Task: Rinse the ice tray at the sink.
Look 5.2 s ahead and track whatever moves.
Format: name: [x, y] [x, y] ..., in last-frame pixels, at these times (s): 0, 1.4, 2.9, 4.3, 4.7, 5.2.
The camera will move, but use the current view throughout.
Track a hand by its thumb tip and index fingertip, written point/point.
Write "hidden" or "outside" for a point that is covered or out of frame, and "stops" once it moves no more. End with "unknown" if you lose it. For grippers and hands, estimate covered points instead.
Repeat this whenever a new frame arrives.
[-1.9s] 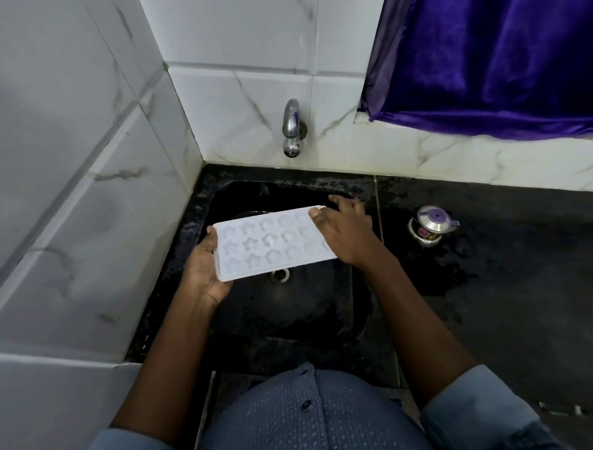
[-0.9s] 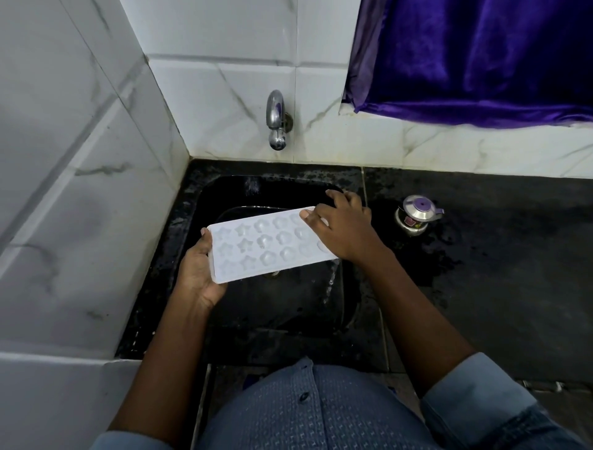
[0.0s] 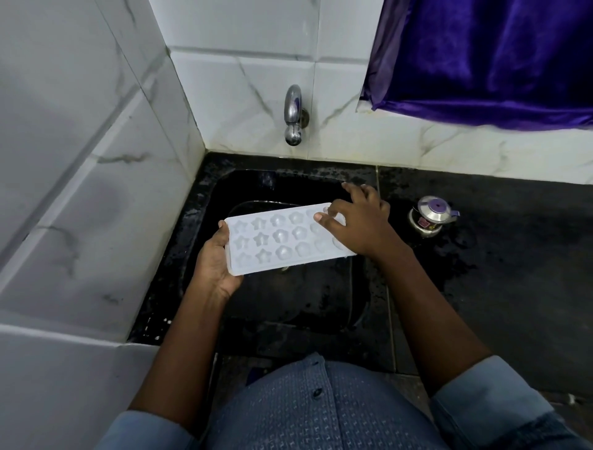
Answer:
left hand: [225, 220]/[252, 225] [225, 220]/[256, 226] [229, 223]/[258, 228] [233, 225]/[265, 232] [229, 224]/[260, 229] [226, 225]/[256, 230]
right hand: [318, 215]/[327, 220] [308, 222]/[320, 215] [305, 226]/[313, 226] [291, 233]/[301, 232] [289, 232]/[299, 231] [289, 233]/[296, 229]

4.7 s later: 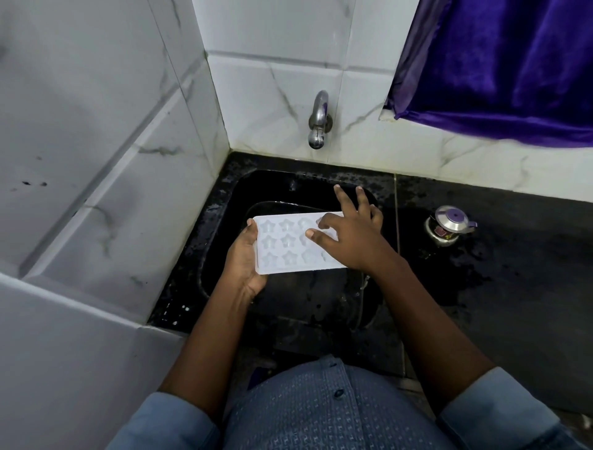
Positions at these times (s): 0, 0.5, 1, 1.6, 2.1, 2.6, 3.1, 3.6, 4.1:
left hand: [253, 218]/[281, 225] [250, 218]/[277, 226] [252, 222]/[282, 230] [248, 219]/[277, 226] [253, 218]/[280, 227] [256, 221]/[285, 228] [259, 221]/[288, 228] [264, 218]/[296, 227] [264, 221]/[294, 230]
right hand: [311, 229]/[318, 229] [311, 229]/[316, 227] [309, 235]/[316, 231] [306, 235]/[315, 227] [306, 236]/[315, 229] [312, 234]/[320, 227] [308, 238]/[318, 229] [301, 235]/[310, 228] [296, 236]/[309, 232]

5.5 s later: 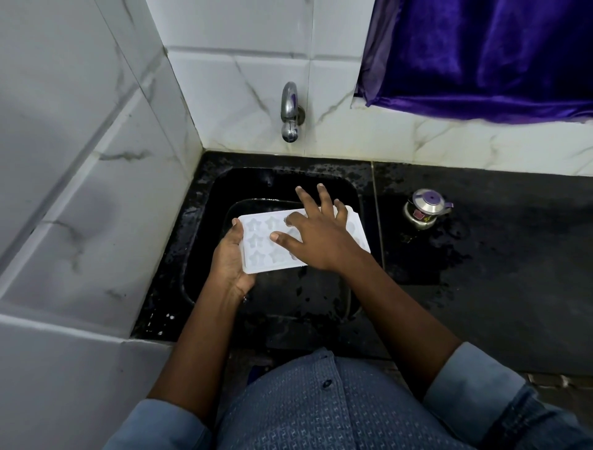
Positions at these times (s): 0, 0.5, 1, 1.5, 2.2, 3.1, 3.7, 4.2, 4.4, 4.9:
right hand: [274, 231]/[287, 225] [276, 231]/[288, 225] [276, 233]/[288, 228] [274, 231]/[290, 230] [263, 237]/[273, 226] [259, 238]/[273, 230] [253, 234]/[273, 234] [250, 239]/[267, 233] [250, 235]/[268, 233] [239, 235]/[249, 237]

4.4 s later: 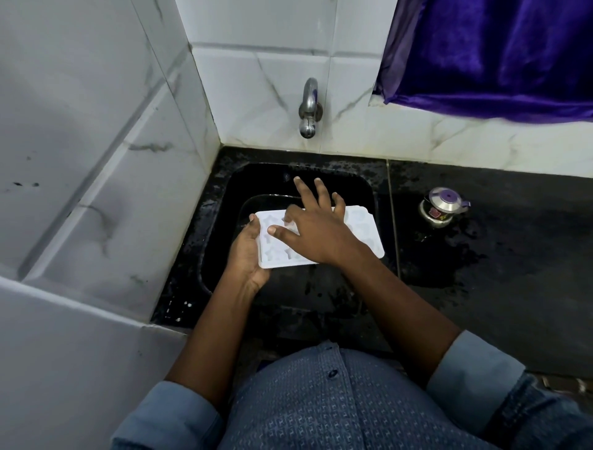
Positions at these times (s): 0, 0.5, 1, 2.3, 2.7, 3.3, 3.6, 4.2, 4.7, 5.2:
white ice tray: [318, 237] [319, 239] [319, 242] [313, 237] [309, 233] [306, 232] [307, 230] stops
left hand: [257, 214]/[289, 222] [266, 220]/[292, 221] [255, 218]/[282, 224] [248, 213]/[275, 222] [241, 214]/[271, 219] [239, 215]/[266, 221] [240, 215]/[268, 220] [240, 211]/[269, 218] [237, 212]/[269, 217] [237, 210]/[273, 217]
right hand: [271, 225]/[286, 225] [260, 224]/[268, 228] [252, 234]/[265, 231] [247, 231]/[258, 231] [246, 236]/[255, 233] [239, 245]/[255, 249] [238, 242]/[253, 245] [240, 241]/[253, 241] [242, 244]/[256, 238] [257, 239]/[271, 234]

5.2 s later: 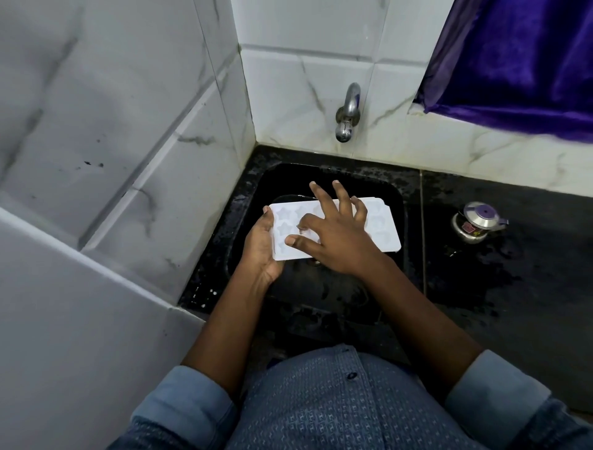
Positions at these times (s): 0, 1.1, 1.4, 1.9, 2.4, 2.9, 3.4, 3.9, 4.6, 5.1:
right hand: [290, 234]/[301, 232] [289, 235]/[303, 238] [287, 236]/[301, 238] [287, 240]/[298, 239] [311, 245]/[322, 235] [311, 237]/[321, 237] [312, 238]/[322, 237] [313, 237]/[323, 237] [309, 239]/[321, 240] [308, 238]/[316, 237]

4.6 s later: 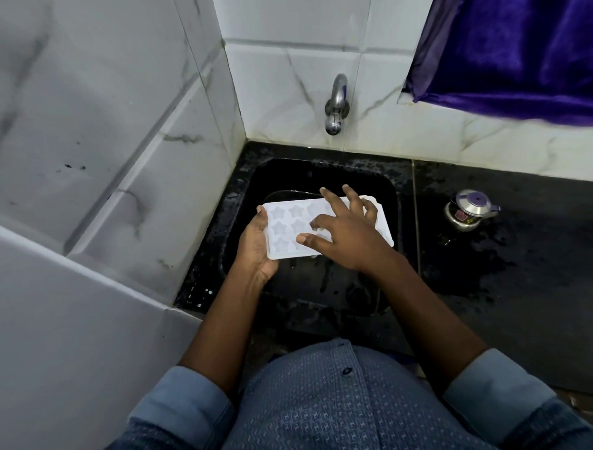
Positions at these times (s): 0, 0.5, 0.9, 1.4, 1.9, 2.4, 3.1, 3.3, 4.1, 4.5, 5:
right hand: [301, 234]/[313, 234] [299, 233]/[308, 231] [332, 218]/[344, 216] [323, 228]/[330, 229] [322, 226]/[333, 233] [324, 225]/[333, 232] stops

